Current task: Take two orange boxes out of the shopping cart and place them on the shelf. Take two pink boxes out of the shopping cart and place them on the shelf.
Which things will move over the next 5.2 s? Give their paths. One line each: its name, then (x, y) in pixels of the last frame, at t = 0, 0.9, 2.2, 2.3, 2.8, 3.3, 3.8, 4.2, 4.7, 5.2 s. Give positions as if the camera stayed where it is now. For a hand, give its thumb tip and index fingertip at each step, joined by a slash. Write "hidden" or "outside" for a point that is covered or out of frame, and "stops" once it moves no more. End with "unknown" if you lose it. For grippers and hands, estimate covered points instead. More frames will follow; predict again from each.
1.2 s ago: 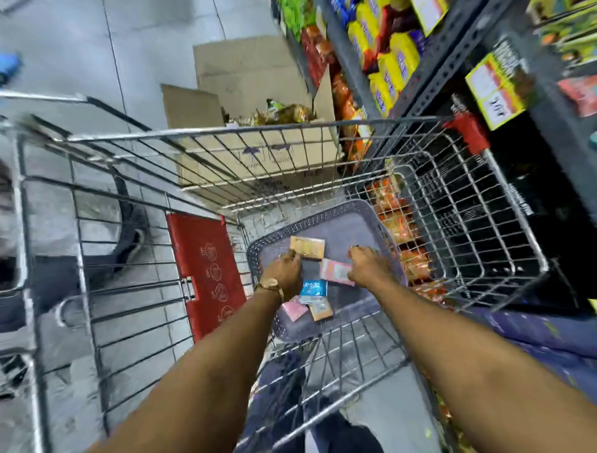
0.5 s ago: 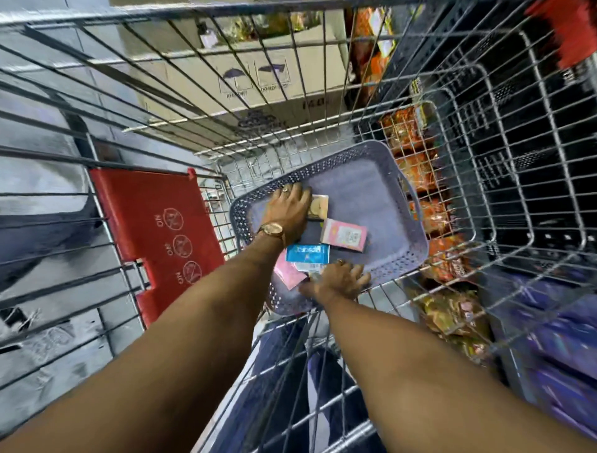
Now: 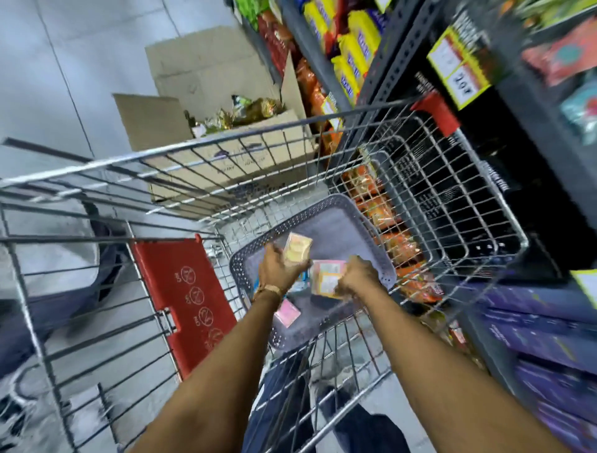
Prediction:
small orange box: (297, 249) outside outside outside hidden hidden hidden hidden hidden hidden
small orange box: (327, 283) outside outside outside hidden hidden hidden hidden hidden hidden
small pink box: (286, 313) (286, 313) (286, 313) (286, 313) (286, 313) (286, 313) (300, 301) (494, 291) hidden outside
small pink box: (331, 267) (331, 267) (331, 267) (331, 267) (331, 267) (331, 267) (320, 258) (514, 257) hidden outside
left hand: (310, 264)/(287, 253) outside outside outside (465, 272)/(451, 235) (284, 315)/(264, 286) (315, 315)/(288, 277) (497, 334)/(475, 218) outside outside
right hand: (340, 284)/(348, 270) outside outside outside (557, 319)/(551, 271) (335, 272)/(334, 258) (320, 259)/(335, 261) (550, 263)/(512, 250) unknown

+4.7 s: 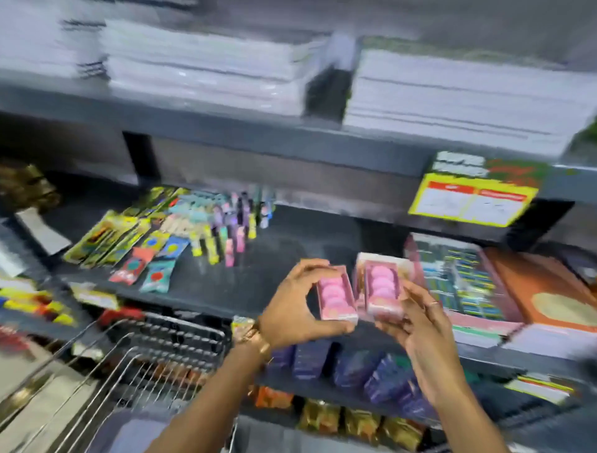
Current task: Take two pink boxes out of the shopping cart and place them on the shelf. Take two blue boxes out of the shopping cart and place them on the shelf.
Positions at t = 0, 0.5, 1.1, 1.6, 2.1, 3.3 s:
small pink box: (335, 295) (384, 277) (359, 279) hidden hidden hidden
small pink box: (382, 289) (407, 279) (388, 284) hidden hidden hidden
small blue box: outside outside outside outside outside (407, 264)
small blue box: outside outside outside outside outside (484, 299)
left hand: (357, 329)/(349, 276) (380, 294)/(384, 258) (225, 338)/(217, 295) outside outside (400, 286)/(409, 278)
right hand: (407, 298)/(402, 287) (422, 290)/(411, 286) (218, 351)/(217, 334) outside outside (477, 291)/(471, 286)

